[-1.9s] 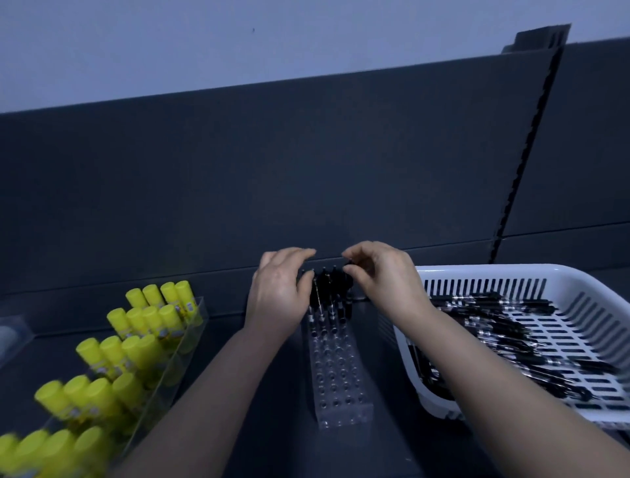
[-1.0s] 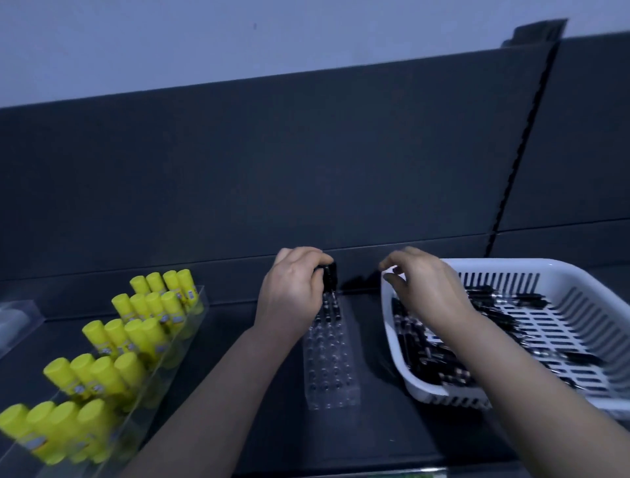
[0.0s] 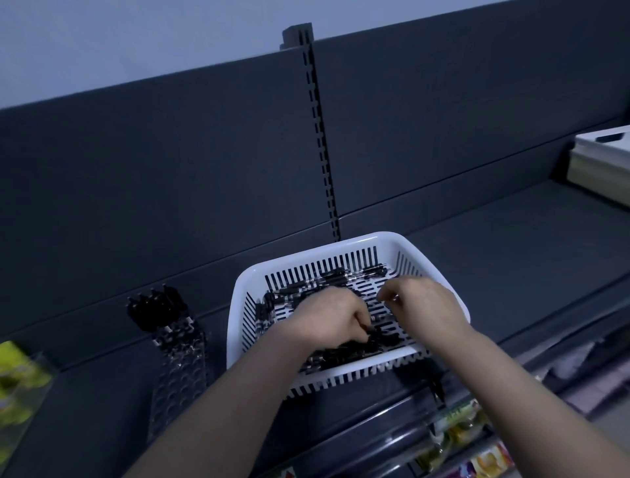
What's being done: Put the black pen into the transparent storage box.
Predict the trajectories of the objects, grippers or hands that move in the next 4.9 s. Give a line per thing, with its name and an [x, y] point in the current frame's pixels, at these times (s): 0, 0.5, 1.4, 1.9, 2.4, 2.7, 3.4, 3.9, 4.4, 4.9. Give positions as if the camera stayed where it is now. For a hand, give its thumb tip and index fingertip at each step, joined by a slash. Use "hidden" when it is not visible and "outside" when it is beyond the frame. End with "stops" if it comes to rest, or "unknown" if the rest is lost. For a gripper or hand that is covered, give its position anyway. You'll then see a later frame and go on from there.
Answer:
black pen: [340, 345] [284, 286] [128, 329] [131, 341] hidden hidden hidden hidden hidden hidden
black pen: hidden [332, 339] [199, 334] [146, 322] [134, 332] [141, 334] hidden hidden hidden hidden
left hand: [368, 334]/[371, 323] [288, 257]/[294, 247] [116, 307]/[117, 295] [129, 327]/[113, 296] [89, 330]/[65, 296] [87, 332]/[72, 297] [131, 322]/[124, 297] [122, 332]/[132, 303] [118, 325]/[121, 285] [113, 320]/[131, 286]
right hand: [390, 296]/[376, 293] [364, 335]/[357, 330] [196, 313]/[188, 298] [141, 300]/[135, 286] [126, 307]/[122, 294] [139, 322]/[132, 306] [179, 303]/[170, 298] [172, 307]/[156, 287] [156, 297]/[152, 285] [146, 322]/[148, 302]

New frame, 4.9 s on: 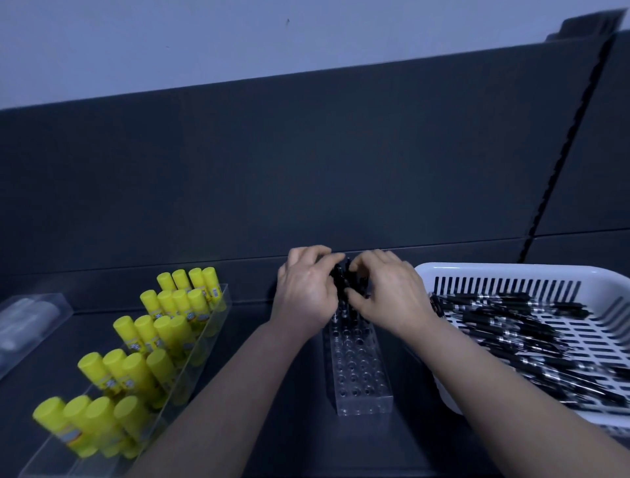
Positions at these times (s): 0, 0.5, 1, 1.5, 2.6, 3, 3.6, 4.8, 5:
left hand: [324, 278]/[339, 251] [335, 279]/[350, 263] [336, 274]/[350, 261] [330, 273]/[348, 248] [323, 266]/[328, 264] [333, 264]/[334, 267] [342, 253]/[347, 258] [544, 339]/[546, 334] [573, 375]/[573, 368]
right hand: [350, 289]/[353, 270] [367, 276]/[374, 261] [370, 270]/[367, 257] [371, 274]/[362, 258] [371, 273]/[355, 261] [368, 274]/[347, 263] [371, 273]/[353, 267] [627, 338]/[594, 324] outside/[623, 334]

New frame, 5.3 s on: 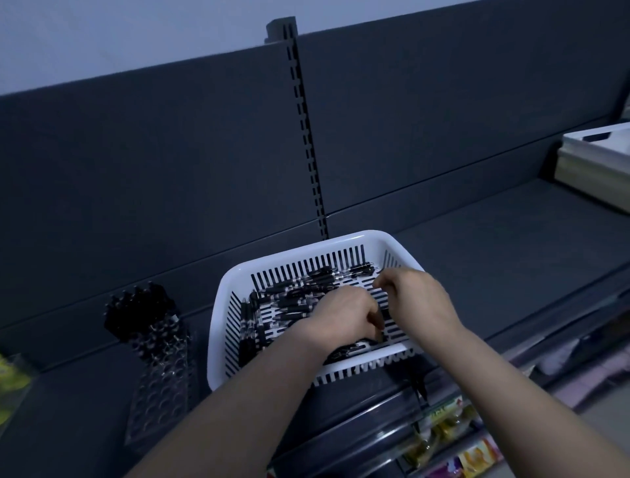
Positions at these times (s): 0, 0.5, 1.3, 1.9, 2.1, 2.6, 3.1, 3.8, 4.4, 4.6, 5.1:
black pen: [349, 347] [301, 283] [121, 306] [132, 333] [130, 335] [112, 336] hidden hidden hidden hidden hidden
black pen: hidden [332, 327] [169, 303] [149, 313] [145, 317] [148, 322] hidden hidden hidden hidden hidden
black pen: hidden hidden hidden hidden hidden hidden hidden hidden [260, 274] [202, 278] [101, 339]
black pen: hidden hidden hidden hidden hidden hidden hidden [352, 318] [302, 283] [233, 278] [152, 323]
left hand: [380, 336]/[383, 326] [300, 256]/[312, 242] [107, 278]/[109, 268] [140, 310]/[133, 301] [137, 311]/[132, 300] [104, 307]/[107, 295] [207, 284]/[218, 272] [298, 309]/[307, 314] [258, 246]/[262, 230] [189, 240]/[193, 229] [88, 310]/[85, 304]
right hand: [395, 287]/[374, 277] [360, 333]/[358, 315] [159, 282]/[158, 269] [141, 293]/[142, 283] [138, 296]/[138, 287] [142, 318]/[147, 288] [269, 285]/[261, 281] [387, 298]/[371, 291] [315, 271]/[316, 260] [239, 258]/[236, 241] [144, 308]/[137, 296]

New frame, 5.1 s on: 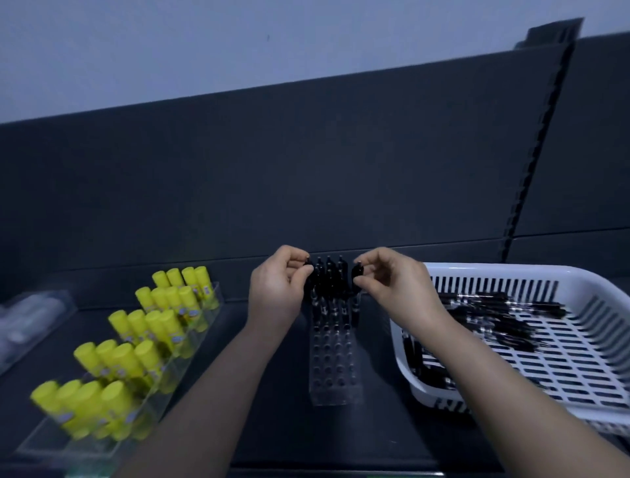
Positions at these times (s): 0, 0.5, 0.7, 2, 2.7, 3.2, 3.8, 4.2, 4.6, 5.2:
black pen: [312, 293] [312, 302] [311, 306] hidden hidden hidden hidden hidden hidden hidden
black pen: [356, 294] [341, 290] [335, 293] hidden hidden hidden hidden hidden hidden hidden
black pen: hidden hidden hidden hidden hidden [439, 336] [404, 279] [328, 299] [335, 301] [320, 303]
black pen: hidden hidden hidden hidden hidden [494, 359] [446, 283] [364, 310] [366, 309] [345, 296]
left hand: [307, 265]/[307, 260] [309, 280]/[307, 274] [312, 291]/[307, 283] [345, 284]/[354, 277] [430, 320]/[457, 317] [448, 313]/[429, 302] [406, 268]/[404, 216] [330, 271]/[329, 259] [336, 277]/[335, 267] [319, 277]/[319, 257]
right hand: [356, 278]/[355, 266] [337, 272]/[335, 258] [332, 277]/[330, 261] [400, 299]/[388, 296] [539, 346]/[522, 335] [541, 363]/[533, 360] [448, 258]/[447, 244] [360, 285]/[356, 271] [364, 285]/[362, 271] [346, 274]/[344, 262]

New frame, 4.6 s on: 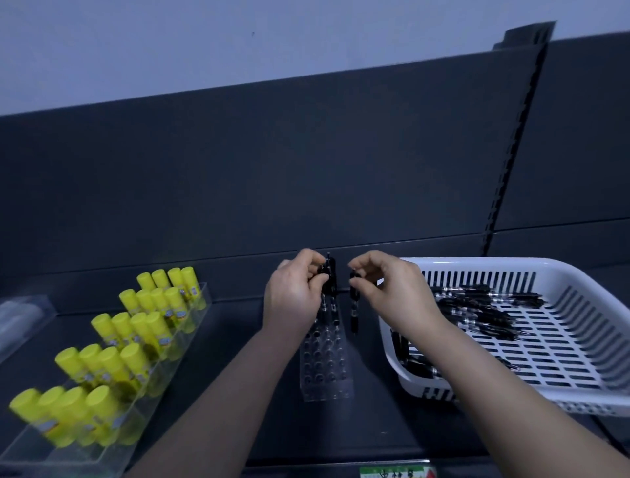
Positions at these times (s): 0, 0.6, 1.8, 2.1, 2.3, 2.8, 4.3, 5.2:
black pen: [324, 298] [309, 299] hidden hidden hidden hidden hidden hidden
black pen: [354, 304] [334, 292] hidden hidden hidden hidden hidden hidden
black pen: hidden hidden hidden [479, 358] [480, 359] [449, 303] [298, 314] hidden
black pen: hidden hidden hidden hidden hidden [465, 324] [315, 301] hidden
left hand: [325, 273]/[324, 264] [308, 273]/[307, 254] [419, 289]/[428, 284] [508, 351]/[507, 345] [507, 362]/[509, 356] [456, 262]/[461, 253] [297, 301]/[298, 281] [319, 274]/[326, 265]
right hand: [352, 280]/[350, 267] [334, 270]/[332, 258] [498, 304]/[482, 295] [573, 322]/[548, 311] [573, 322]/[547, 312] [507, 333]/[501, 326] [311, 285]/[315, 270] [375, 292]/[364, 289]

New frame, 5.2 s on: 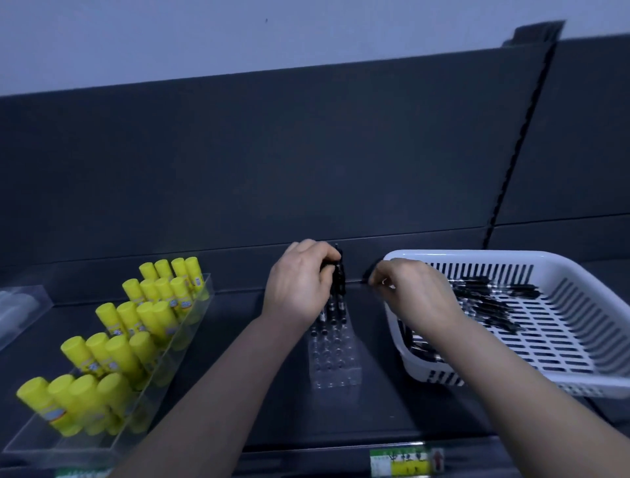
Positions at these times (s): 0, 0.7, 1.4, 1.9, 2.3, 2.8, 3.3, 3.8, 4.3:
black pen: hidden [482, 364] [455, 277] [350, 256] [328, 283] [328, 291] [322, 298] [320, 304] hidden
black pen: hidden hidden [465, 338] [392, 273] [362, 298] [356, 294] [345, 290] [342, 303] hidden
left hand: [329, 264]/[336, 255] [518, 368]/[518, 358] [464, 249]/[473, 244] [344, 225]/[353, 213] [326, 256]/[333, 245] [328, 264]/[334, 251] [327, 277]/[332, 254] [302, 266]/[310, 251] [448, 293]/[460, 292]
right hand: [383, 281]/[372, 279] [555, 315]/[540, 310] [511, 335]/[501, 329] [394, 253]/[398, 241] [357, 279]/[360, 267] [353, 276]/[356, 264] [341, 270]/[344, 256] [338, 293]/[346, 259] [502, 302]/[491, 295]

